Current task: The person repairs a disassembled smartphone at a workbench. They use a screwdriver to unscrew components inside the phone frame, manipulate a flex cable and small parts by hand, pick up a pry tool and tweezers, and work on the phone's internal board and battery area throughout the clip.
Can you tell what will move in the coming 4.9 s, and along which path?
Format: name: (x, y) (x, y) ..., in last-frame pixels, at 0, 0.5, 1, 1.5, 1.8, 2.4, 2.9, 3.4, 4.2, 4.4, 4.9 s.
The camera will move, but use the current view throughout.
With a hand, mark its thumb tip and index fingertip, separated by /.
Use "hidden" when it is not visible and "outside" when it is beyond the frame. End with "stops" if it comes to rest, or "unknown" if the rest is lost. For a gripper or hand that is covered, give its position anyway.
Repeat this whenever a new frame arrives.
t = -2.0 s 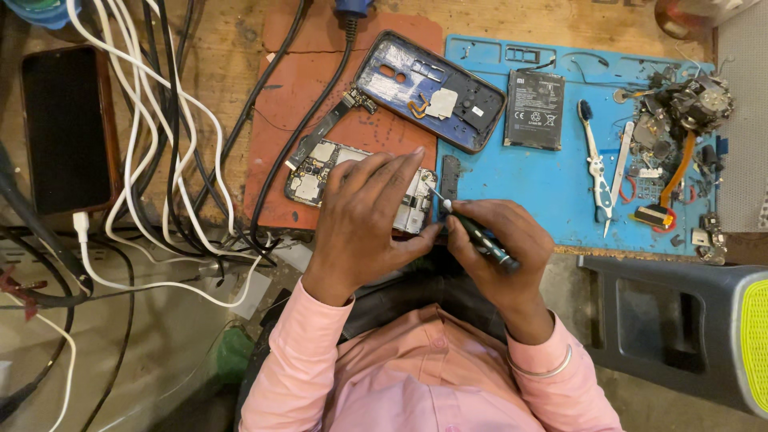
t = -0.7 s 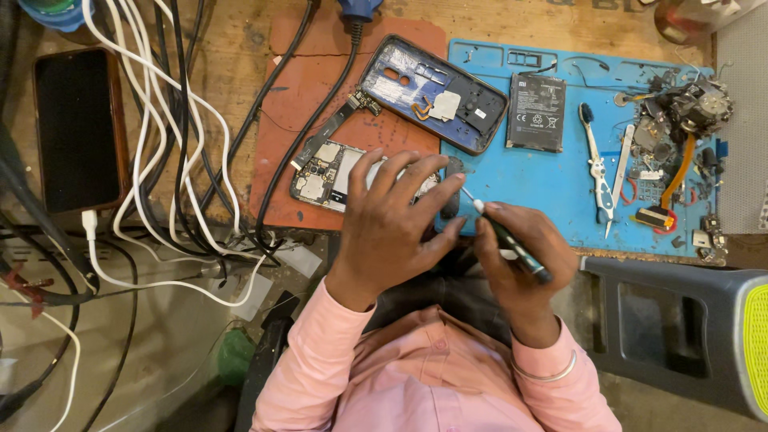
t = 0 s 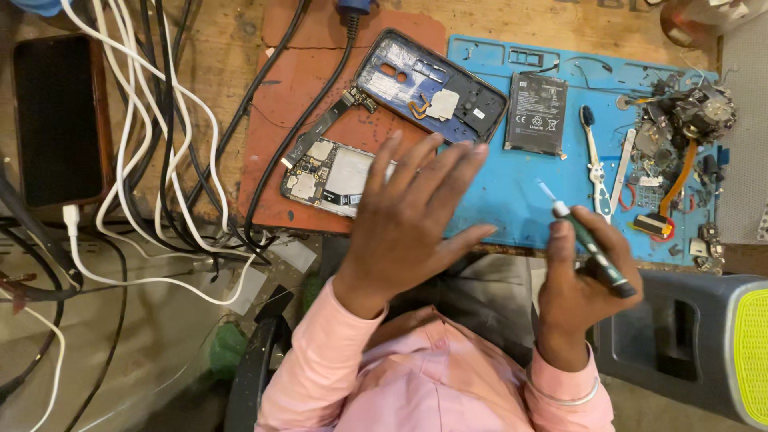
green precision screwdriver: (588, 242) (465, 211) (430, 214) (533, 165) (487, 152) stops
metal tweezers: (622, 172) (622, 172) (622, 172) (622, 172) (622, 172) (640, 156) (691, 163) (491, 152) (436, 98) (416, 92) (398, 95)
left hand: (488, 230)/(476, 149) (436, 230)/(413, 146) (430, 213)/(408, 156) (441, 226)/(415, 158) (441, 230)/(416, 164) (439, 232)/(417, 168) (440, 228)/(410, 151) (439, 229)/(408, 149) (439, 233)/(406, 175) (439, 232)/(404, 196) (438, 233)/(400, 198)
right hand: (564, 218)/(576, 213) (443, 209)/(455, 190) (431, 217)/(438, 197) (514, 208)/(552, 163) (623, 187)/(637, 181) (648, 185)/(652, 180) (679, 168)/(688, 160) (469, 161)/(487, 145) (429, 121)/(431, 118) (418, 117)/(420, 114) (394, 108)/(397, 115)

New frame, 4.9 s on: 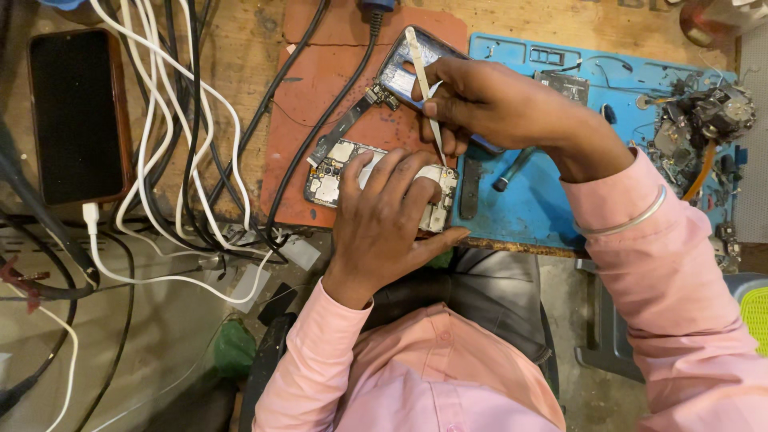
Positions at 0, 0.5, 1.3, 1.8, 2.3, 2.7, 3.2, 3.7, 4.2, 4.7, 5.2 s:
metal tweezers: (426, 92) (466, 100) (469, 160) (535, 125) (595, 99) (602, 100) (582, 106) (638, 133) (634, 137) (639, 146) (639, 146)
left hand: (466, 231)/(429, 196) (465, 232)/(427, 195) (469, 233)/(430, 182) (468, 234)/(432, 178) (470, 231)/(438, 172) (470, 230)/(440, 173) (467, 229)/(441, 175) stops
right hand: (424, 106)/(425, 113) (459, 124)/(455, 112) (477, 187)/(468, 147) (534, 139)/(556, 82) (576, 110)/(616, 64) (583, 117)/(600, 77) (573, 115)/(582, 106) (618, 165)/(645, 132) (633, 185)/(640, 153) (620, 179)/(632, 168) (637, 128)/(654, 118)

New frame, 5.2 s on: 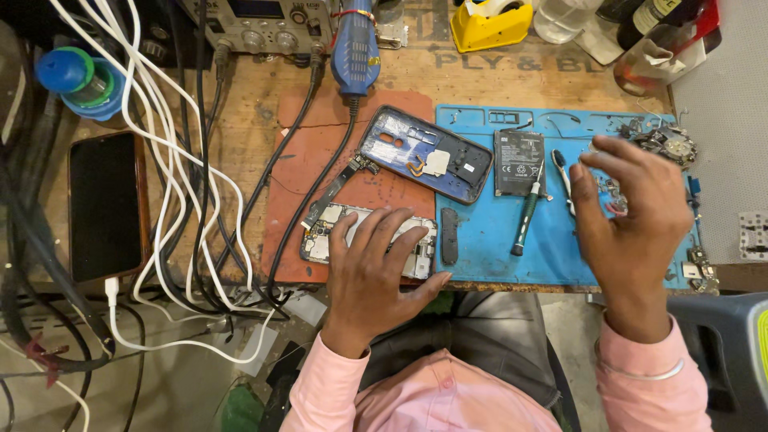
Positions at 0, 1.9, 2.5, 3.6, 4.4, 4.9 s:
green precision screwdriver: (529, 210) (529, 210) (529, 210) (529, 210) (529, 210) (511, 218)
right hand: (581, 173)/(592, 164) (455, 12)/outside (447, 72)/outside unknown

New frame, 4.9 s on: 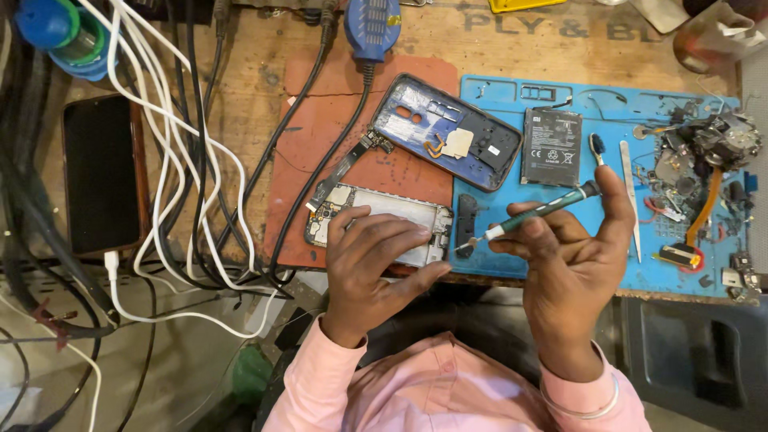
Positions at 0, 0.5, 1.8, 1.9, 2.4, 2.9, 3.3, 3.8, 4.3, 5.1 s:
green precision screwdriver: (532, 214) (482, 222) (487, 235) (487, 236) (479, 232) (479, 233) (473, 230) (473, 226) (477, 225) (473, 234)
tiny round metal phone part: (470, 242) (435, 255) (430, 256) (429, 258) (424, 260) (427, 260) (427, 258) (428, 258) (427, 258) (412, 263)
left hand: (448, 268)/(423, 237) (439, 268)/(431, 244) (431, 269)/(419, 254) (430, 269)/(420, 254) (428, 271)/(416, 255) (425, 268)/(418, 252) (428, 274)/(421, 254) (427, 270)/(421, 251) stops
right hand: (535, 223)/(595, 176) (486, 232)/(541, 182) (488, 241)/(554, 201) (487, 242)/(552, 206) (467, 251)/(540, 194) (470, 242)/(537, 193) (467, 237)/(526, 187) (466, 234)/(525, 183) (470, 233)/(536, 185) (466, 246)/(532, 195)

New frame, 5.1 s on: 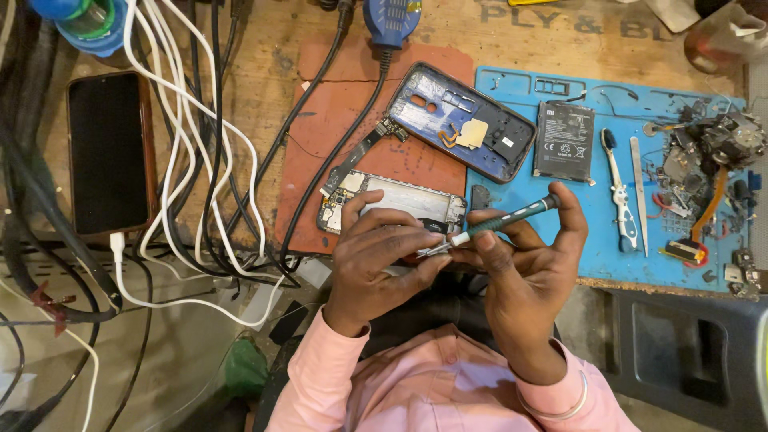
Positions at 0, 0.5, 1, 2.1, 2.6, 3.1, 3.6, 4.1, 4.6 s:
green precision screwdriver: (498, 223) (540, 216) (579, 201) (571, 189) stops
blue-handled cutting pliers: hidden hidden hidden hidden hidden hidden (494, 287) (504, 290) (497, 309)
tiny round metal phone part: (430, 252) (431, 251) (430, 247) (422, 242) (418, 239) (418, 246) (442, 275) (444, 284) (445, 301)
left hand: (445, 257)/(435, 239) (437, 253)/(430, 246) (431, 251)/(425, 244) (419, 246)/(417, 235) (415, 244)/(406, 241) (416, 257)/(406, 239) (440, 287)/(424, 268) (451, 299)/(432, 277) (451, 322)/(437, 294)
right hand: (486, 237)/(552, 187) (530, 221)/(607, 187) (567, 205)/(649, 170) unknown

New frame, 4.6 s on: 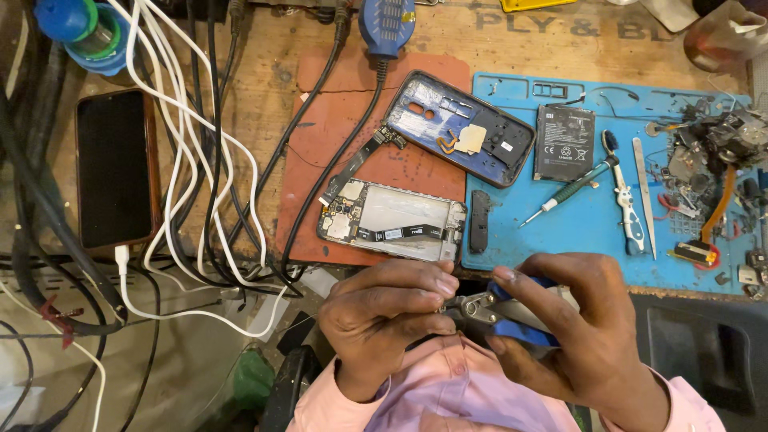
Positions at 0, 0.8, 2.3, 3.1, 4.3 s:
blue-handled cutting pliers: (498, 314) (474, 337) (487, 332) (499, 333) (579, 309)
left hand: (450, 328)/(435, 299) (437, 366)/(420, 336) (466, 366)/(459, 339) (469, 367)/(457, 351) (459, 364)/(452, 338)
right hand: (491, 330)/(508, 269) (462, 370)/(476, 291) (465, 288)/(493, 305) (469, 317)/(493, 286) (478, 340)/(518, 326)

